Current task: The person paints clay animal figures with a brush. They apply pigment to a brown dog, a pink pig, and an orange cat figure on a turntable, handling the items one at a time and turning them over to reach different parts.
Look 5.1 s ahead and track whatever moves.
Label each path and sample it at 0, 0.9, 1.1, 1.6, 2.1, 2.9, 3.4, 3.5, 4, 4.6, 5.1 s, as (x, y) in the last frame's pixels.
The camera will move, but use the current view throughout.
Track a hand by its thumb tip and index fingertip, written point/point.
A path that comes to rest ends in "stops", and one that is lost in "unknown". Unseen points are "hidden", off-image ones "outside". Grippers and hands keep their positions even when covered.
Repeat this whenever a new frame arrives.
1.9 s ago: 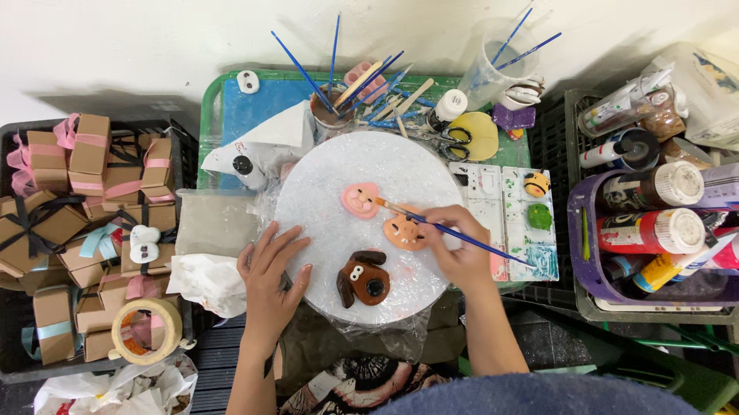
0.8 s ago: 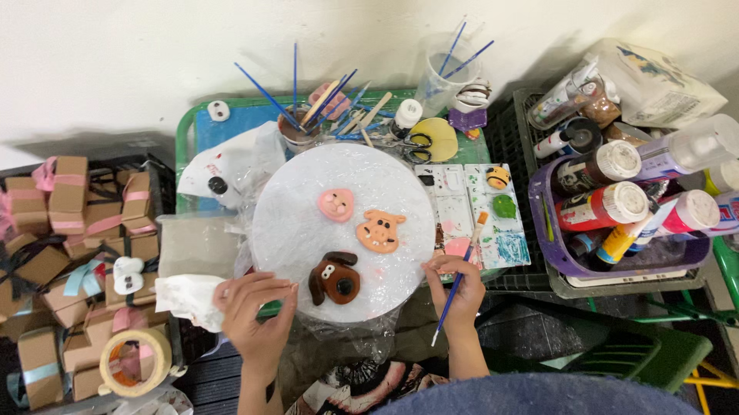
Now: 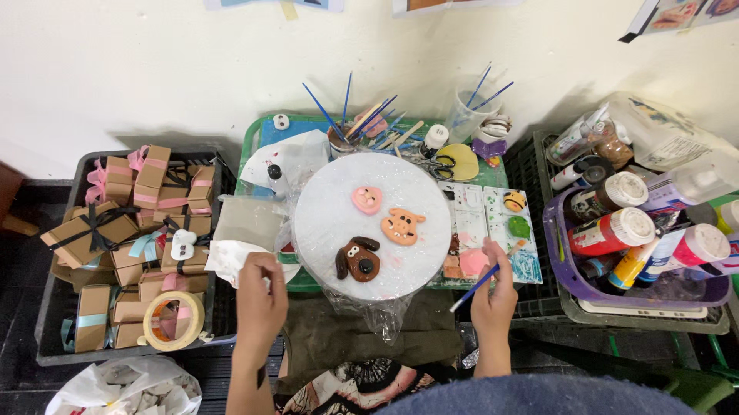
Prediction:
blue-handled flat paintbrush: (486, 277) (423, 247) (419, 246) (424, 240) stops
left hand: (277, 267)/(272, 265) (312, 270)/(301, 272) (332, 279)/(327, 277) (361, 311)/(347, 308) (372, 325)/(354, 310) (371, 310)/(360, 303) (364, 302)/(367, 295) (367, 304)/(368, 299) (367, 305)/(367, 301) (369, 310)/(364, 306) (375, 323)/(358, 309)
right hand: (485, 266)/(492, 243) (429, 244)/(425, 233) (431, 251)/(429, 237) (366, 314)/(363, 308) (381, 326)/(376, 323) (381, 316)/(382, 311) (392, 311)/(391, 308) (389, 313)/(391, 311) (377, 318)/(372, 309) (382, 317)/(378, 307) (387, 322)/(383, 318)

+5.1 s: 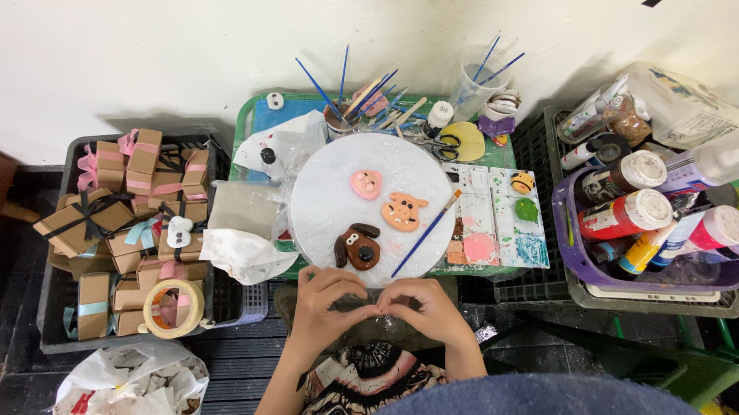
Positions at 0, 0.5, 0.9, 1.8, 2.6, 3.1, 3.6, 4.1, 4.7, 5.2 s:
left hand: (377, 313)/(359, 298) (370, 283)/(341, 230) (371, 271)/(354, 220) (343, 273)/(339, 219) (338, 270)/(338, 228) (340, 269)/(342, 230) (339, 264)/(337, 220) (339, 261)/(337, 228) (341, 261)/(336, 233) (337, 249)/(329, 216)
right hand: (388, 310)/(384, 307) (437, 261)/(435, 259) (432, 262)/(430, 259) (435, 261)/(433, 258) (379, 235)/(363, 226) (382, 240)/(367, 228) (388, 247)/(377, 223) (384, 244)/(375, 220) (381, 236)/(375, 222) (382, 244)/(380, 215)

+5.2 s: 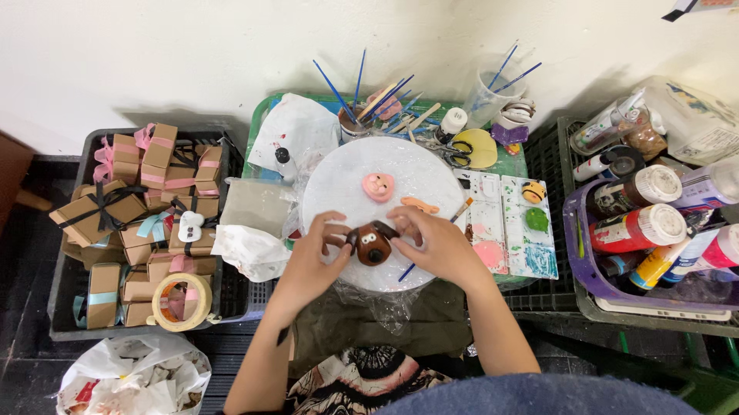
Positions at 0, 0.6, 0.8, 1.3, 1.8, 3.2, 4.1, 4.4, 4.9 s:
pink clay pig figure: (378, 186) (378, 186) (378, 186) (380, 179) (384, 174) (413, 162) (415, 184) (410, 197) (390, 217)
brown clay dog figure: (372, 244) (336, 170) stops
left hand: (348, 249)/(342, 215) (314, 168)/(309, 134) (314, 166)/(308, 137) (327, 170)/(319, 139) (366, 220)/(365, 185) (397, 207)/(392, 169) (402, 227)/(393, 188) (413, 230)/(385, 180) (397, 245)/(383, 196)
right hand: (393, 246)/(392, 217) (362, 168)/(354, 142) (362, 161)/(351, 145) (385, 194)/(383, 159) (388, 200)/(385, 162) (442, 169)/(406, 163) (443, 181)/(404, 182) (438, 197)/(396, 195) (420, 234)/(384, 210)

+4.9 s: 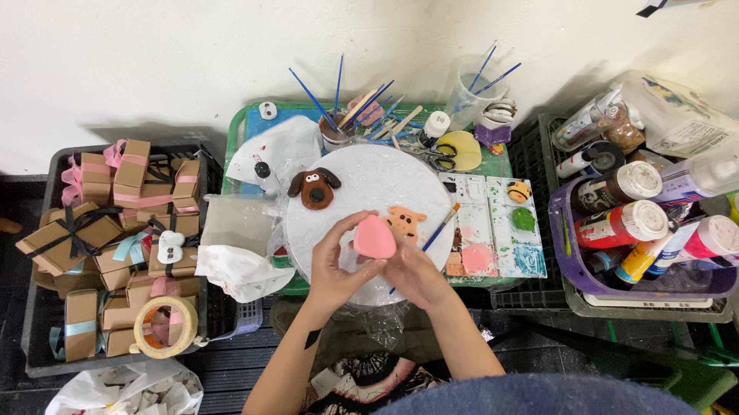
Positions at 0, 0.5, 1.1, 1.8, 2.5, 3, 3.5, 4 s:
blue-handled flat paintbrush: (426, 246) (426, 252) (461, 265) (490, 293) (526, 285) (550, 251) (571, 254) (570, 250)
pink clay pig figure: (374, 237) (357, 246) (366, 270) (372, 268) (366, 265) (345, 258) stops
left hand: (383, 262)/(366, 214) (351, 255)/(362, 227) (359, 280)/(375, 252) (375, 288)/(372, 248) (366, 281)/(367, 244) (326, 258)/(354, 245) stops
right hand: (405, 251)/(368, 226) (436, 268)/(421, 252) (458, 278)/(459, 274) (482, 289)/(493, 286) (519, 279)/(532, 277) (533, 247)/(544, 244) (561, 247)/(572, 247) (553, 245)/(562, 244)

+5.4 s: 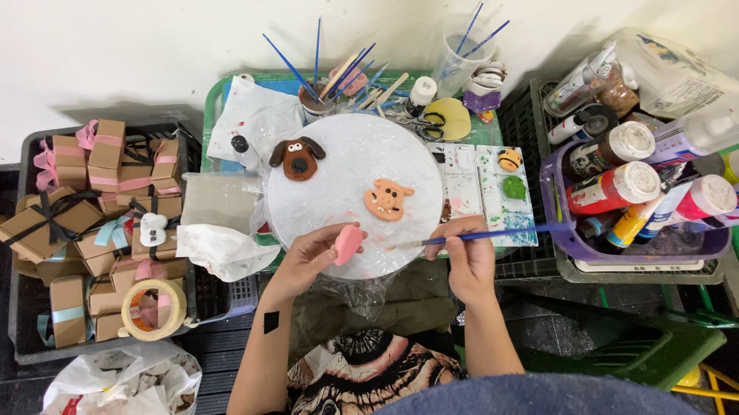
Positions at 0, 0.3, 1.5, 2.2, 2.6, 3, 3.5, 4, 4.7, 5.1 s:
blue-handled flat paintbrush: (476, 235) (446, 221) (462, 196) (427, 300) (428, 303) (422, 308) (466, 257) (453, 234) (446, 200) (468, 227)
left hand: (338, 253)/(354, 227) (335, 258)/(356, 238) (336, 258)/(356, 241) (356, 270)/(356, 230) (357, 267)/(356, 228) (357, 266)/(354, 227) (357, 267)/(354, 226) (358, 269)/(356, 228) (363, 274)/(360, 232) (358, 266)/(356, 227)
right hand: (450, 235)/(451, 233) (409, 233)/(408, 234) (431, 205)/(426, 205) (400, 278)/(411, 272) (403, 286)/(410, 277) (402, 290)/(407, 284) (439, 256)/(434, 253) (411, 239)/(409, 240) (413, 210)/(406, 216) (441, 222)/(437, 219)

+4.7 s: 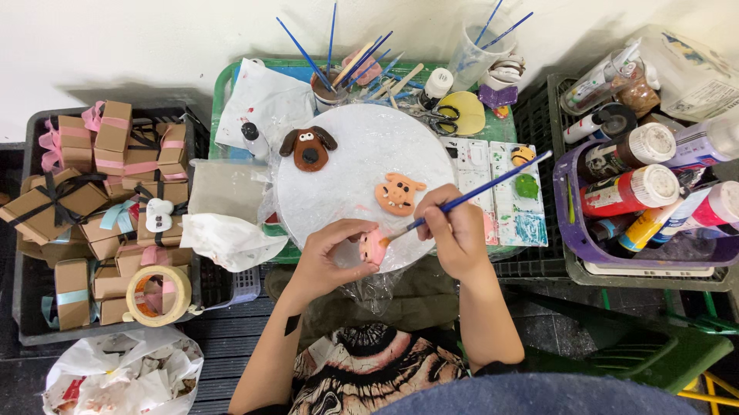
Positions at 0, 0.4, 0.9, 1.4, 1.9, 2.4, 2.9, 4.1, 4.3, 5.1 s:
blue-handled flat paintbrush: (464, 198) (486, 227) (437, 259) (439, 293) (560, 231) (571, 229) (574, 224) (416, 268) (414, 276) (426, 286)
pink clay pig figure: (373, 247) (367, 242) (353, 230) (350, 227) (349, 218) (346, 214) (344, 219) (352, 225) (351, 222) (346, 223)
left hand: (375, 270)/(374, 227) (371, 262)/(370, 223) (343, 237)/(359, 212) (329, 230)/(355, 212) (340, 227)/(351, 203) (328, 216)/(349, 200) (321, 212)/(355, 209) (339, 231)/(353, 208) (336, 226)/(349, 206) (335, 226)/(347, 208)
right hand: (430, 207)/(423, 213) (459, 220)/(454, 217) (413, 248)/(424, 245) (410, 273)/(416, 272) (545, 217)/(546, 217) (553, 217)/(555, 220) (556, 212)/(557, 216) (400, 254)/(402, 251) (396, 265)/(395, 261) (408, 274)/(404, 270)

